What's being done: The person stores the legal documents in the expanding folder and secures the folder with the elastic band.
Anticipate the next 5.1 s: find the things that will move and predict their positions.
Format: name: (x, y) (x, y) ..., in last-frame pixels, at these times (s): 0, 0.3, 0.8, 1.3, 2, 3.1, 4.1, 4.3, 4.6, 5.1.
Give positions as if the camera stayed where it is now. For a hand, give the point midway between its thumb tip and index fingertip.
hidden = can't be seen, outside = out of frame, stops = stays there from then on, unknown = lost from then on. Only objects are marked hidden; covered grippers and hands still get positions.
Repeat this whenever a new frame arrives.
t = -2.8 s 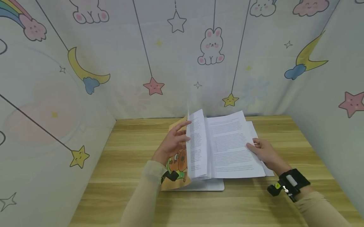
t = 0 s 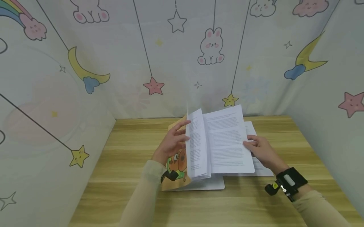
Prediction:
printed white document sheet: (227, 141) (228, 142) (226, 144) (221, 144) (218, 144) (215, 148) (211, 149) stops
right hand: (239, 139) (239, 140) (237, 142) (232, 142) (226, 141) (216, 146) (209, 148) stops

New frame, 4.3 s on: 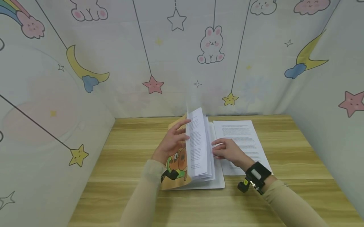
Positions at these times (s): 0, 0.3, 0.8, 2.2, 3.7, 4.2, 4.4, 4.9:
printed white document sheet: (241, 146) (241, 146) (241, 146) (241, 146) (242, 147) (243, 147) (245, 147) (250, 141)
right hand: (208, 147) (208, 148) (208, 148) (249, 143) (251, 151) (258, 148) (260, 147) (265, 144)

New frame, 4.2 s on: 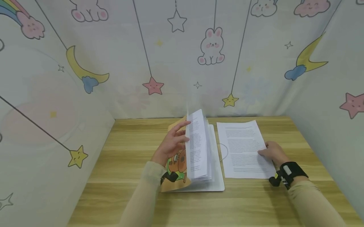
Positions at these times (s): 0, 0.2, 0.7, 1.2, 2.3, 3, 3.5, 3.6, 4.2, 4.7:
printed white document sheet: (243, 149) (245, 148) (250, 142) (253, 138) (243, 140) (238, 143) (239, 143) (239, 143) (238, 145) (233, 148)
right hand: (258, 149) (260, 148) (265, 145) (266, 141) (257, 140) (252, 143) (251, 145) (251, 146) (250, 147) (244, 149)

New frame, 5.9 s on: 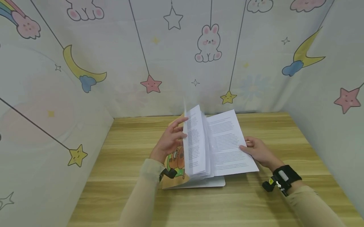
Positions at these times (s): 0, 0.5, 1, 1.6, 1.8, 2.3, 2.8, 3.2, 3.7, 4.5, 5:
printed white document sheet: (226, 144) (223, 145) (222, 145) (219, 146) (218, 147) (217, 148) (216, 147) (214, 148) (213, 148) (211, 148) hidden
right hand: (235, 143) (230, 141) (229, 141) (223, 143) (221, 144) (218, 145) (215, 145) (213, 145) stops

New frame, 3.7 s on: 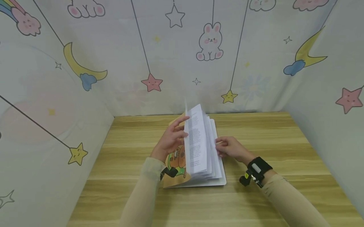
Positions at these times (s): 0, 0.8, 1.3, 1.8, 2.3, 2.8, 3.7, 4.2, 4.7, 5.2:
left hand: (186, 125) (186, 125) (191, 128) (198, 131) (205, 135) (208, 141) (207, 146) (204, 142) (187, 144) (180, 154)
right hand: (212, 144) (210, 144) (213, 145) (216, 144) (219, 144) (223, 145) stops

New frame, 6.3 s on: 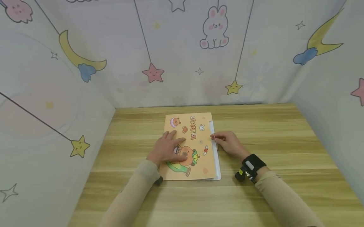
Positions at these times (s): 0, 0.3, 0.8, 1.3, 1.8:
right hand: (209, 137) (204, 137) (201, 142) stops

